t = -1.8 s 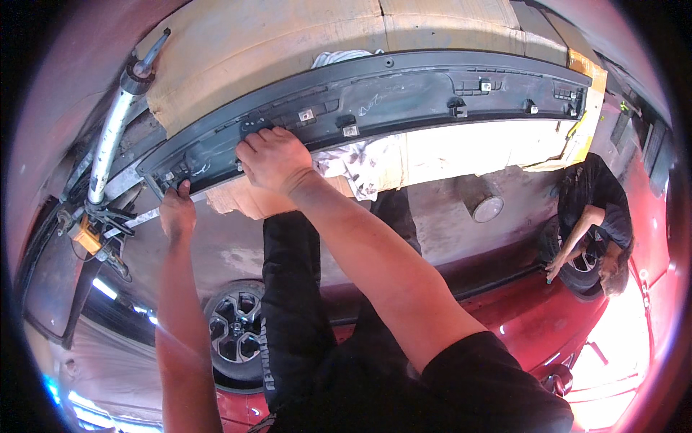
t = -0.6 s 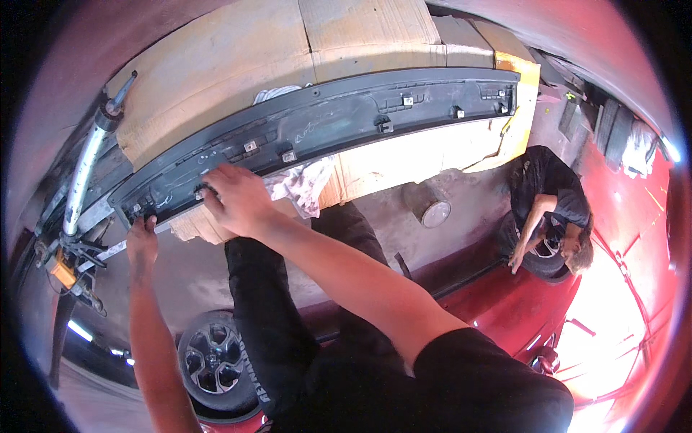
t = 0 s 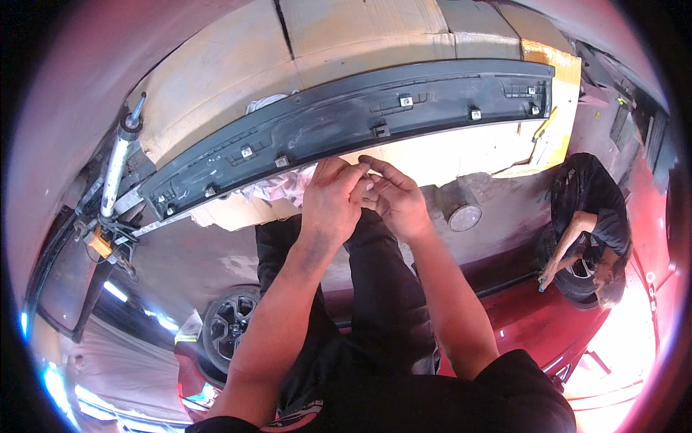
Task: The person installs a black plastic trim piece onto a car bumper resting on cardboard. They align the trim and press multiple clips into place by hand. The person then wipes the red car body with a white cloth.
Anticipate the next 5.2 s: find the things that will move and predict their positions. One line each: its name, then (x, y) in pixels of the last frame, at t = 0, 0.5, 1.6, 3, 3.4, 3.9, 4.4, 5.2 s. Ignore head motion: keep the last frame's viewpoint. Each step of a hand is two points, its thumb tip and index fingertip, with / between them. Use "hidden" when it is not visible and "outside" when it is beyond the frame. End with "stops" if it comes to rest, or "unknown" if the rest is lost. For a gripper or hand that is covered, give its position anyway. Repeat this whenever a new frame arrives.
long black plastic trim piece: (330, 117) (330, 117) (330, 117) (355, 117) (354, 118) (336, 119) (325, 127) (327, 127)
small square metal clip: hidden hidden (347, 176) (233, 191) (234, 199) hidden hidden hidden
left hand: (363, 183)/(364, 165) (371, 155)/(368, 139) (338, 181)/(340, 168) (229, 192)/(232, 183) (232, 196)/(238, 191) (268, 159)/(236, 167) (264, 146)/(237, 166) (260, 148)/(240, 162)
right hand: (374, 178)/(361, 162) (397, 151)/(392, 144) (355, 167)/(349, 182) (300, 173)/(303, 160) (289, 172)/(297, 153) (279, 140)/(247, 104) (272, 152)/(240, 118) (269, 150)/(235, 124)

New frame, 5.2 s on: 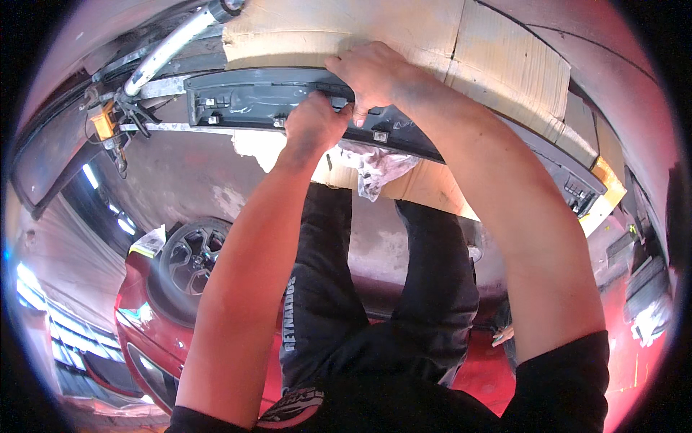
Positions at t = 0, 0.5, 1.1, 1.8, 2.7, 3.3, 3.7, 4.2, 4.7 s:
long black plastic trim piece: (411, 122) (410, 114) (400, 111) (400, 111) (400, 111) (401, 114) (398, 114) stops
small square metal clip: (338, 103) (348, 121) (361, 147) (395, 155) (404, 161) (344, 107) stops
left hand: (352, 108)/(318, 108) (341, 101)/(319, 107) (355, 159)/(358, 145) (382, 162)/(384, 142) (389, 161)/(388, 151) (338, 108)/(331, 103) (334, 112)/(328, 108) stops
right hand: (366, 117)/(344, 71) (361, 105)/(341, 60) (379, 138)/(372, 140) (392, 168)/(399, 150) (414, 176)/(414, 162) (398, 153)/(403, 144) (396, 142)/(403, 133) stops

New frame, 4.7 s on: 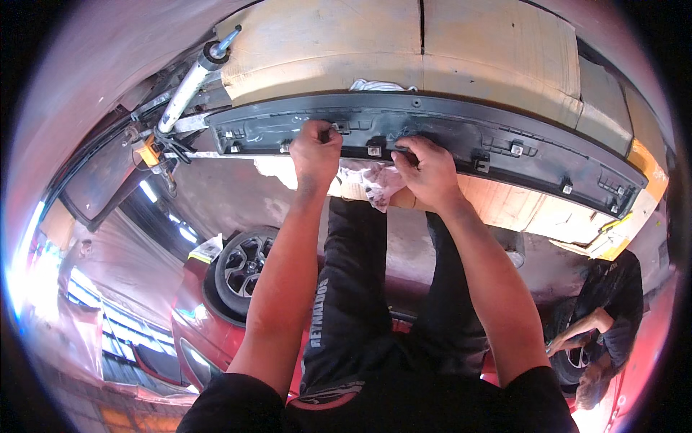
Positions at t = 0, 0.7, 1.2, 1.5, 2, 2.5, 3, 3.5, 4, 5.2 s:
long black plastic trim piece: (403, 123) (400, 124) (397, 129) (395, 128) (394, 126) (418, 116) (418, 116) (418, 116) (417, 112) (409, 117)
small square metal clip: hidden hidden hidden hidden hidden hidden (360, 234) (436, 236) (478, 166) hidden
left hand: (332, 131)/(326, 128) (352, 135)/(324, 131) (352, 131)/(327, 134) (359, 119)/(330, 139) (359, 124)/(334, 138) (337, 149)/(325, 152) (359, 237)/(366, 228) (427, 229)/(426, 220) (460, 159)/(456, 154) (466, 153)/(442, 149)
right hand: (396, 155)/(399, 144) (389, 149)/(391, 125) (397, 118)/(399, 92) (397, 116)/(400, 90) (397, 116)/(398, 90) (432, 175)/(438, 152) (371, 231)/(367, 205) (439, 227)/(433, 214) (516, 191)/(527, 179) (505, 183)/(503, 180)

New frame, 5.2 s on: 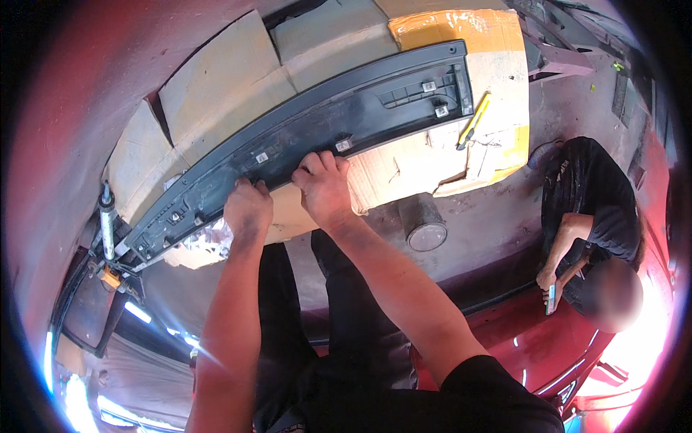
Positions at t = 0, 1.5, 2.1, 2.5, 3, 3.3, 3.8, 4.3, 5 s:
left hand: (262, 183)/(247, 190) (242, 293)/(238, 285) (214, 296)/(210, 291) (217, 295)/(212, 286) (215, 259)/(197, 241) (196, 252)/(198, 257) (190, 227)/(195, 229) (190, 230)/(194, 233) (195, 233)/(197, 237)
right hand: (305, 184)/(298, 183) (321, 230)/(335, 220) (272, 233)/(292, 221) (278, 201)/(312, 177) (280, 205)/(315, 169) (288, 204)/(322, 169) (286, 193)/(318, 157) (276, 203)/(309, 169) (215, 241)/(223, 233)

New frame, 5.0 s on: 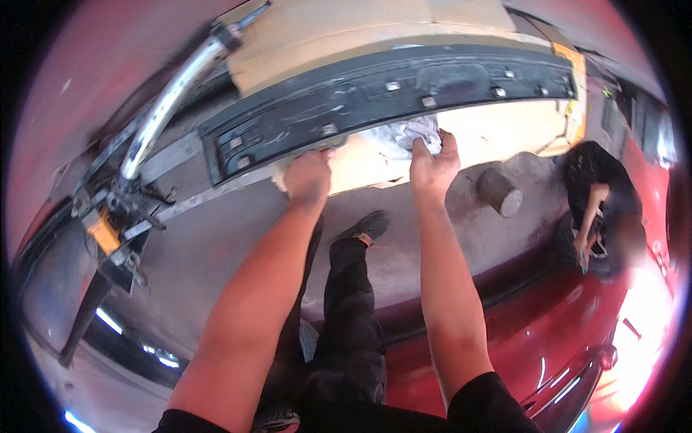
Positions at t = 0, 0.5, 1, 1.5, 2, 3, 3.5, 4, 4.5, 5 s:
long black plastic trim piece: (446, 79) (446, 79) (446, 79) (446, 79) (446, 79) (446, 79) (446, 79) (446, 79) (446, 79) (380, 91)
stained white cloth: (416, 135) (448, 178) (510, 206) (532, 196) (507, 212) (420, 208) (467, 223) (523, 203) (405, 223) (309, 280)
small roll of tape: (333, 143) (335, 140) (339, 109) (354, 29) stops
left hand: (330, 150)/(317, 164) (337, 160)/(330, 145) (339, 123)/(336, 117) (393, 68)/(383, 40) (499, 213)/(494, 200) (420, 208)/(416, 188) (457, 234)/(467, 205) (525, 226)/(540, 200) (414, 235)/(409, 216) (304, 274)/(299, 271)
right hand: (417, 141)/(431, 132) (483, 223)/(500, 213) (549, 266)/(558, 245) (557, 239)/(556, 214) (525, 210)/(502, 195) (484, 226)/(454, 206) (498, 229)/(482, 212) (540, 184)/(505, 180) (459, 139)/(452, 96) (337, 145)/(321, 138)

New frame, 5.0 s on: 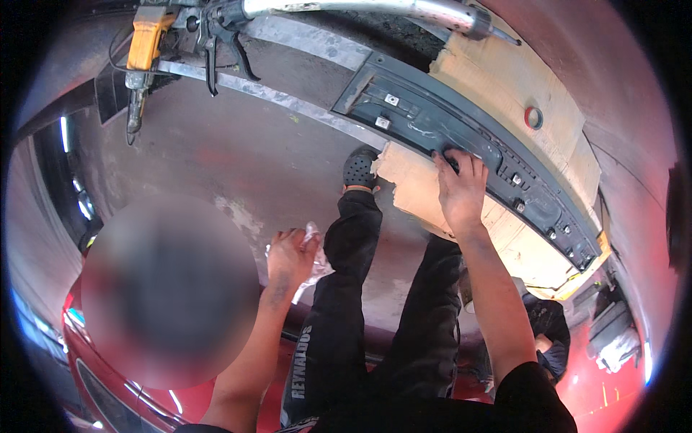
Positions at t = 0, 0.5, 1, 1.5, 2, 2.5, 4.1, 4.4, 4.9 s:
long black plastic trim piece: (489, 160) (487, 165) (473, 160) (466, 161) (568, 205) stops
stained white cloth: (311, 254) (309, 99) (334, 90) (358, 155) (359, 153) (439, 212) (567, 217) (467, 301) (400, 327)
left hand: (310, 245)/(306, 239) (343, 112)/(349, 94) (332, 120)/(347, 92) (367, 170)/(354, 138) (369, 174)/(358, 141) (447, 235)/(450, 206) (570, 217)/(570, 213) (466, 297)/(480, 284) (396, 329)/(406, 324)
right hand: (442, 173)/(438, 157) (464, 136)/(493, 112) (456, 132)/(483, 109) (456, 131)/(482, 109) (451, 201)/(478, 171) (507, 253)/(525, 235) (567, 270)/(563, 260) (477, 312)/(475, 293) (388, 365)/(388, 337)

